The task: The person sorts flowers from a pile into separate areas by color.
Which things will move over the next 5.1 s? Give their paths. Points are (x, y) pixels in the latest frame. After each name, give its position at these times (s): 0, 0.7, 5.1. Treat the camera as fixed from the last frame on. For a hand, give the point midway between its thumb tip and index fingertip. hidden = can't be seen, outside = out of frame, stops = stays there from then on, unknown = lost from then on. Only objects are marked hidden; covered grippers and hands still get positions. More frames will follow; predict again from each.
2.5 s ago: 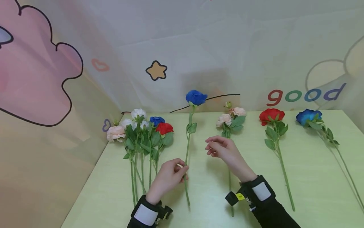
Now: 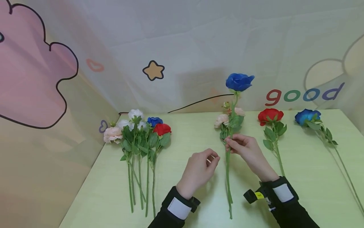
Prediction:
solid blue rose: (230, 130) (251, 132) (328, 156)
left hand: (220, 155) (221, 152) (228, 157)
right hand: (225, 139) (244, 139) (301, 144)

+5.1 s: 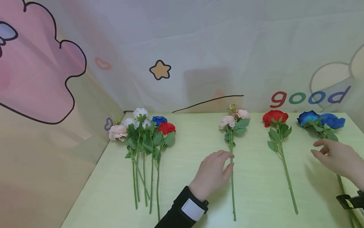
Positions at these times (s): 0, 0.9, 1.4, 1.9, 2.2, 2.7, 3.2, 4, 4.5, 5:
pale pink flower sprig: (133, 156) (133, 156) (133, 156) (133, 156) (133, 156) (133, 156) (132, 155) (132, 156) (130, 152) (139, 141)
left hand: (232, 157) (188, 157) (162, 158) (147, 160) (143, 162) (148, 165) (147, 164) (144, 164) (143, 161) (153, 153)
right hand: (307, 146) (240, 138) (214, 141) (201, 146) (200, 148) (199, 148) (200, 148) (201, 147) (202, 147) (209, 144)

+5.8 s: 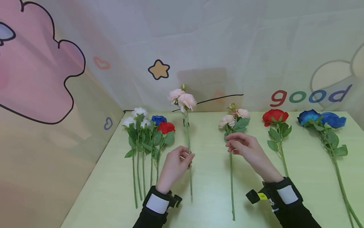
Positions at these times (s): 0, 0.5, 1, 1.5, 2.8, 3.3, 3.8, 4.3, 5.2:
pale pink flower sprig: (188, 136) (218, 142) (236, 149) (238, 153) stops
left hand: (195, 152) (223, 160) (240, 168) (240, 172) (231, 173) (232, 174) (230, 167) (221, 153) (187, 151)
right hand: (227, 137) (246, 137) (253, 134) (252, 135) (237, 151) (235, 151) (238, 150) (235, 143) (214, 141)

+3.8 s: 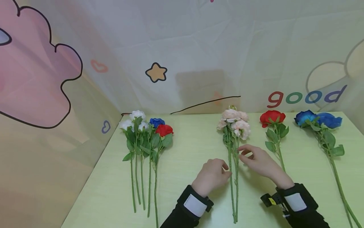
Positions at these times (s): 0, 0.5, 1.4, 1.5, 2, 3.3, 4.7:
left hand: (229, 168) (220, 155) (185, 153) (181, 153) (159, 157) (140, 170) (144, 163)
right hand: (236, 151) (233, 144) (212, 142) (208, 143) (191, 147) (171, 160) (175, 158)

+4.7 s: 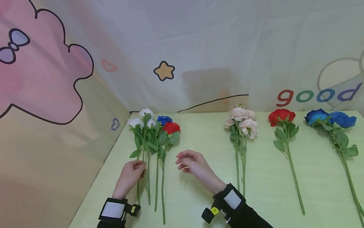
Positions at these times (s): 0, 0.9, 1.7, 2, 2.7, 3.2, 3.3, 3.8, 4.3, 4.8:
white rose: (144, 150) (161, 140) (196, 150) (197, 154) (196, 157) (197, 157) (197, 157) (195, 156) stops
left hand: (151, 160) (168, 154) (198, 166) (199, 171) (195, 169) (197, 164) (197, 164) (194, 164) (191, 159) (180, 158)
right hand: (182, 155) (209, 151) (220, 145) (220, 146) (220, 146) (221, 146) (221, 146) (220, 147) (220, 146) (211, 148)

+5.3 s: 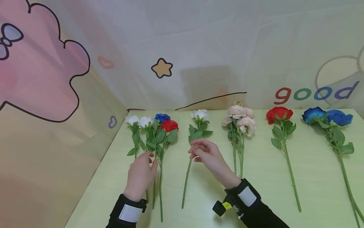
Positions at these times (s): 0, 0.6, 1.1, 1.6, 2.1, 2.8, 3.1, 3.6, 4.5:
white rose: (136, 156) (136, 156) (136, 156) (135, 157) (137, 156) (141, 146) (153, 143) (179, 140) (201, 151)
left hand: (159, 156) (141, 165) (141, 170) (141, 169) (145, 165) (151, 158) (161, 157) (185, 161) (207, 175)
right hand: (194, 145) (180, 149) (173, 156) (170, 158) (173, 157) (190, 151) (202, 145) (215, 141) (217, 140)

